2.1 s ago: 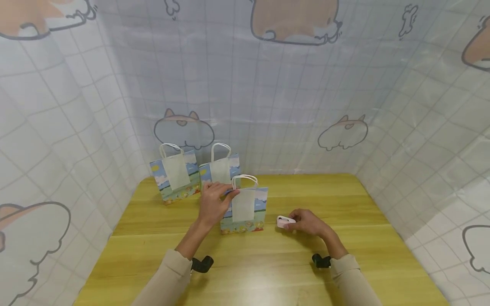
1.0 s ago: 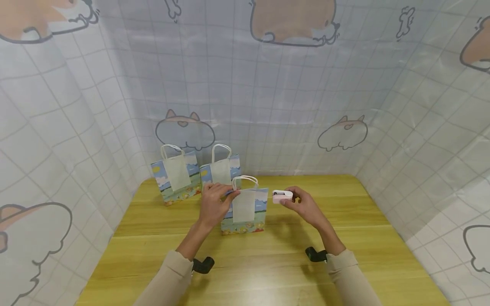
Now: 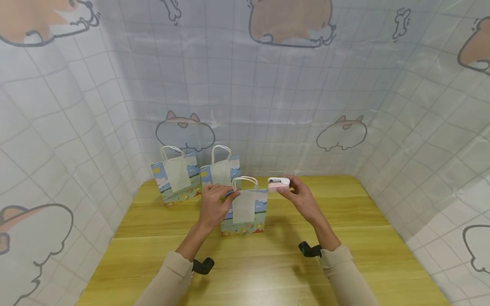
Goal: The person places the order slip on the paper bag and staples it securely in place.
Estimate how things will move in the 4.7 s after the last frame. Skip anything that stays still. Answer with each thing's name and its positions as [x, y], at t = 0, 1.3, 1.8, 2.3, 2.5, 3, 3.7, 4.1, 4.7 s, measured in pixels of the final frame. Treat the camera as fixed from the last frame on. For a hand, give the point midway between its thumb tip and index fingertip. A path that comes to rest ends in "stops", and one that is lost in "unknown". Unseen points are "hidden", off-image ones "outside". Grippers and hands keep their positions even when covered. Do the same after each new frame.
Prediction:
small pink and white stapler: [279, 184] [257, 179] [252, 185] [248, 189] stops
right hand: [273, 186] [251, 181] [242, 187] [238, 191] stops

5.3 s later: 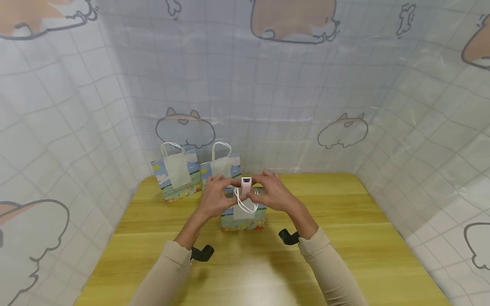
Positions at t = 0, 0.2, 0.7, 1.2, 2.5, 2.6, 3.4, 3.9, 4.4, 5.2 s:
small pink and white stapler: [246, 185] [247, 185] [246, 185] [247, 185] [249, 187] [249, 187] [249, 186] [251, 183] [267, 174] [283, 187]
right hand: [238, 190] [238, 191] [238, 191] [238, 191] [241, 194] [241, 194] [240, 191] [243, 189] [260, 180] [276, 192]

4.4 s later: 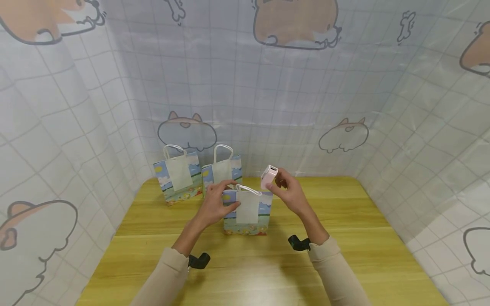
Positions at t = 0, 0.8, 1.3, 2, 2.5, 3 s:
small pink and white stapler: [269, 177] [284, 190] [287, 207] [289, 215] [289, 217] hidden
landscape-print paper bag with white order slip: [247, 212] [248, 211] [248, 210] [248, 204] [258, 198] hidden
right hand: [262, 183] [277, 195] [281, 205] [283, 214] [285, 215] unknown

